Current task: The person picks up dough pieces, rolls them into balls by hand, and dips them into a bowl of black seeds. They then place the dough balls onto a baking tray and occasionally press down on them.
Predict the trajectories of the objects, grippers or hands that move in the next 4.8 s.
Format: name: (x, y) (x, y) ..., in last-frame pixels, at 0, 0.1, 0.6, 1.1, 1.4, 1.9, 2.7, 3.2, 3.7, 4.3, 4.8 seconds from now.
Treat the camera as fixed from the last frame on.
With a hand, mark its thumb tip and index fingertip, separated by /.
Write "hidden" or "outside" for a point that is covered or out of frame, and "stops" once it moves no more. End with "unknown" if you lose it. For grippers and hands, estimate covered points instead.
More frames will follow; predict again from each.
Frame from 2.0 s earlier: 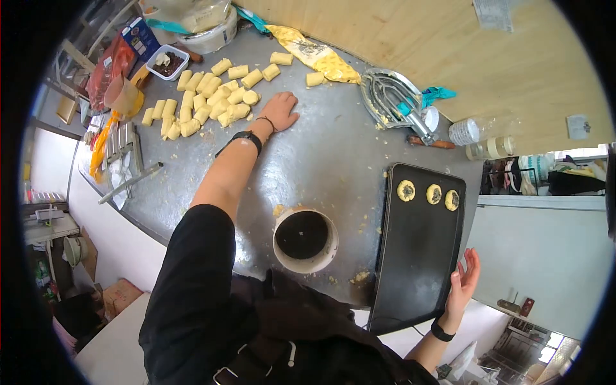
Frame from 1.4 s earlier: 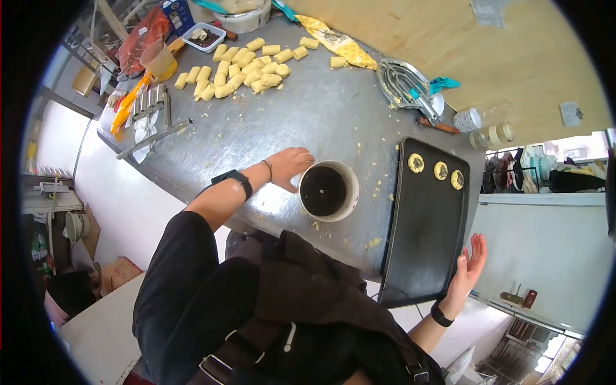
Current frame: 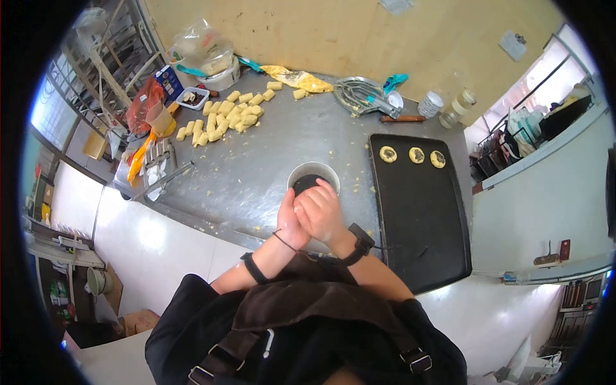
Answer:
yellow dough piece: hidden (310, 204) (327, 211) (358, 200) (351, 197) (365, 195) (317, 192) (345, 191) (299, 208) (299, 200) (314, 209)
left hand: (292, 190)/(316, 187) (299, 184)/(322, 184) (327, 187)/(334, 194) (350, 205)/(357, 167) (340, 187)/(345, 152) (353, 214)/(363, 165) (330, 169)/(321, 136) (333, 192)/(333, 157) (301, 179)/(320, 154) (294, 181)/(315, 185) (318, 207)/(323, 197)
right hand: (295, 214)/(296, 194) (304, 205)/(306, 182) (336, 198)/(329, 172) (399, 175)/(393, 128) (387, 210)/(377, 150) (392, 166)/(387, 132) (344, 193)/(334, 155) (377, 156)/(370, 125) (320, 227)/(315, 179) (356, 168)/(364, 141) (392, 182)/(396, 166)

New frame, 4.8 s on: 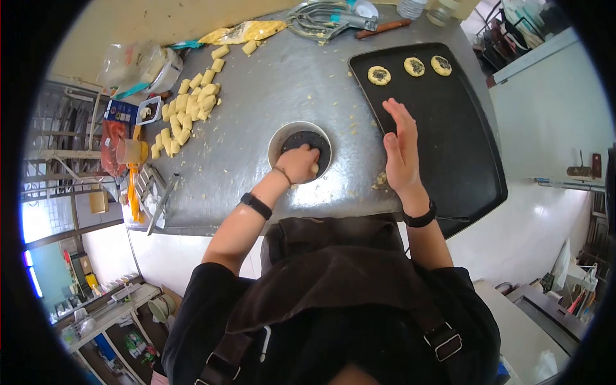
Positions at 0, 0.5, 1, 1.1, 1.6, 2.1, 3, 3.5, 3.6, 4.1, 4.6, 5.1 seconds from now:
yellow dough piece: (314, 168) (327, 153) (398, 110) (397, 107) (394, 113) (399, 116) stops
yellow dough piece: (168, 146) (168, 146) (168, 146) (168, 146) (168, 146) (168, 146) (161, 149) (156, 150) (153, 156) (160, 163) (169, 173) (185, 187)
left hand: (314, 173)/(315, 159) (316, 142)/(319, 128) (268, 140)/(275, 133) (264, 139)/(273, 133) (252, 135)/(260, 127) (219, 157)/(226, 148) (179, 147)/(170, 134) (156, 150)/(151, 145) (153, 154)/(150, 152) (173, 147)/(167, 150) (174, 158)/(172, 159) (176, 168)/(200, 164)
right hand: (389, 134)/(389, 107) (333, 168)/(328, 136) (397, 117)/(402, 97) (390, 102)/(401, 80) (384, 94)/(396, 74) (400, 117)/(414, 95) (351, 148)/(388, 101) (289, 147)/(323, 96) (275, 144)/(310, 92) (269, 139)/(298, 90) (249, 157)/(285, 104) (172, 206)/(167, 177)

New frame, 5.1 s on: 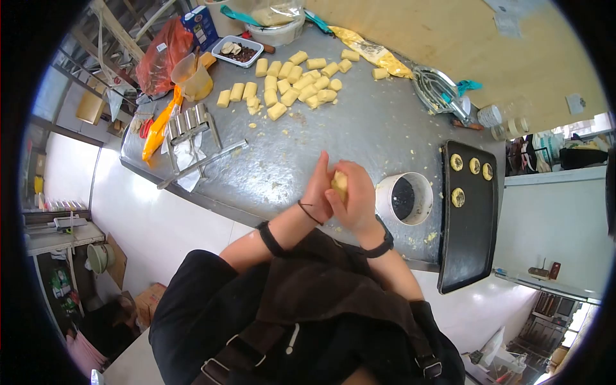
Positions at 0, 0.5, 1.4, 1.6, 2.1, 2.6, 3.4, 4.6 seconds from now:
yellow dough piece: (339, 183) hidden hidden (439, 215) (460, 240) (487, 247) (473, 249) (408, 214)
left hand: (323, 153)/(357, 167) (339, 172)/(374, 184) (442, 224)/(445, 200) (445, 195)/(442, 152) (451, 239)/(445, 179) (452, 263)/(452, 195) (477, 252)/(482, 190) (405, 215)/(409, 208)
right hand: (323, 197)/(337, 163) (345, 209)/(353, 190) (444, 196)/(423, 166) (453, 234)/(436, 182) (461, 280)/(470, 216) (480, 273)/(490, 205) (463, 257)/(463, 210) (489, 254)/(501, 240)

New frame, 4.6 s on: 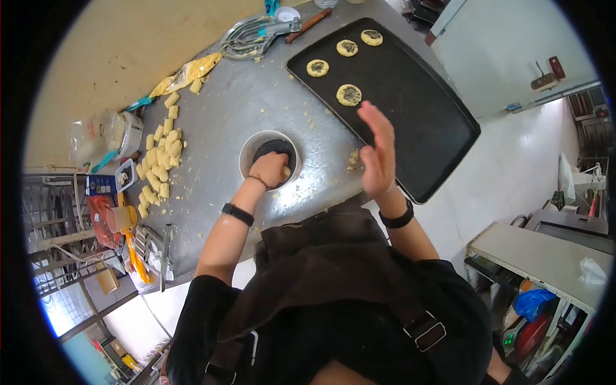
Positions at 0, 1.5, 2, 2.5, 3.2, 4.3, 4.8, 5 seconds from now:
yellow dough piece: (286, 171) hidden (381, 128) stops
yellow dough piece: (154, 199) (154, 199) (154, 199) (154, 199) (158, 198) hidden (181, 191) (189, 208)
left hand: (285, 174)/(285, 163) (268, 175)/(274, 165) (215, 199)/(221, 190) (163, 211)/(154, 210) (159, 198)/(145, 195) (186, 197)/(173, 194) (181, 190)/(183, 186) (180, 196)/(185, 184)
right hand: (366, 147)/(365, 113) (353, 114)/(365, 91) (380, 129)/(396, 116) (382, 118)/(393, 104) (341, 142)/(354, 119) (330, 146)/(338, 123) (231, 179)/(225, 153) (173, 227)/(162, 207)

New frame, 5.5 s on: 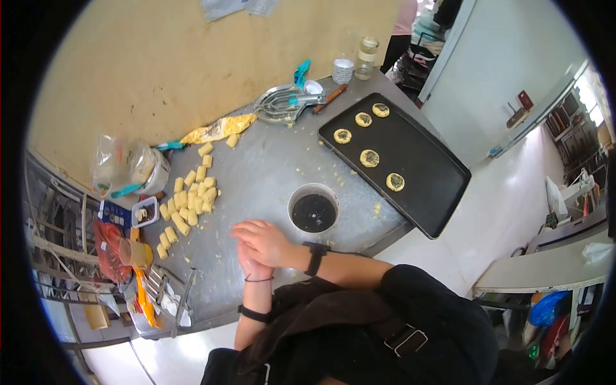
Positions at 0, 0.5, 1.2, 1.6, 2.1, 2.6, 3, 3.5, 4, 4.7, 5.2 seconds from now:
yellow dough piece: (263, 233) (301, 217) (312, 225) (349, 211) (379, 186) (374, 182) (350, 195) (369, 177) (331, 198) (330, 206) (351, 201)
left hand: (239, 235)/(246, 223) (285, 213)/(277, 184) (295, 211)/(281, 172) (348, 212)/(312, 162) (366, 195)/(338, 155) (373, 212)/(331, 176) (342, 187)/(301, 160) (361, 195)/(320, 171) (319, 199)/(334, 193) (331, 209)/(327, 198) (346, 201)/(344, 190)
right hand: (244, 245)/(234, 234) (313, 198)/(300, 168) (333, 215)/(304, 189) (388, 207)/(336, 172) (432, 185)/(393, 141) (394, 162)/(358, 129) (369, 188)/(330, 173) (409, 157)/(367, 123) (364, 179)/(337, 151) (432, 162)/(414, 148) (372, 212)/(362, 176)

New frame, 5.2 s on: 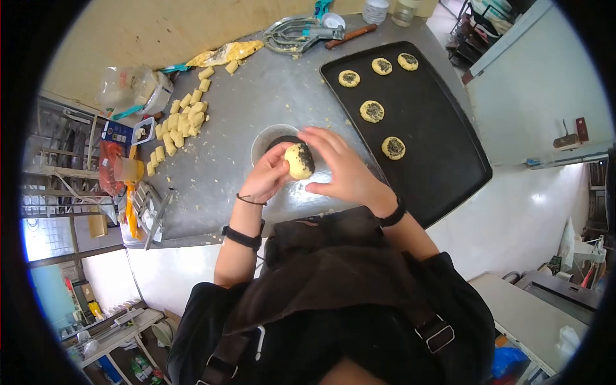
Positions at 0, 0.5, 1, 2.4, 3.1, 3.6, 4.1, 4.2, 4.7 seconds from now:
yellow dough piece: (299, 161) (417, 174) (411, 178) stops
yellow dough piece: (197, 119) (197, 119) (197, 119) (197, 119) (197, 123) (199, 134) (201, 150) (201, 154) (205, 175)
left hand: (287, 160)/(298, 145) (302, 167)/(307, 160) (304, 164)/(309, 158) (185, 147)/(181, 145) (193, 132)/(194, 122) (198, 136)/(195, 124) (202, 132)/(198, 128) (204, 137)/(199, 134) (190, 164)/(199, 162)
right hand: (311, 183)/(304, 136) (412, 183)/(419, 165) (408, 165)/(424, 145) (429, 173)/(445, 160) (359, 168)/(375, 146) (350, 171)/(366, 148) (373, 195)/(392, 172) (376, 202)/(396, 180) (190, 175)/(187, 152)

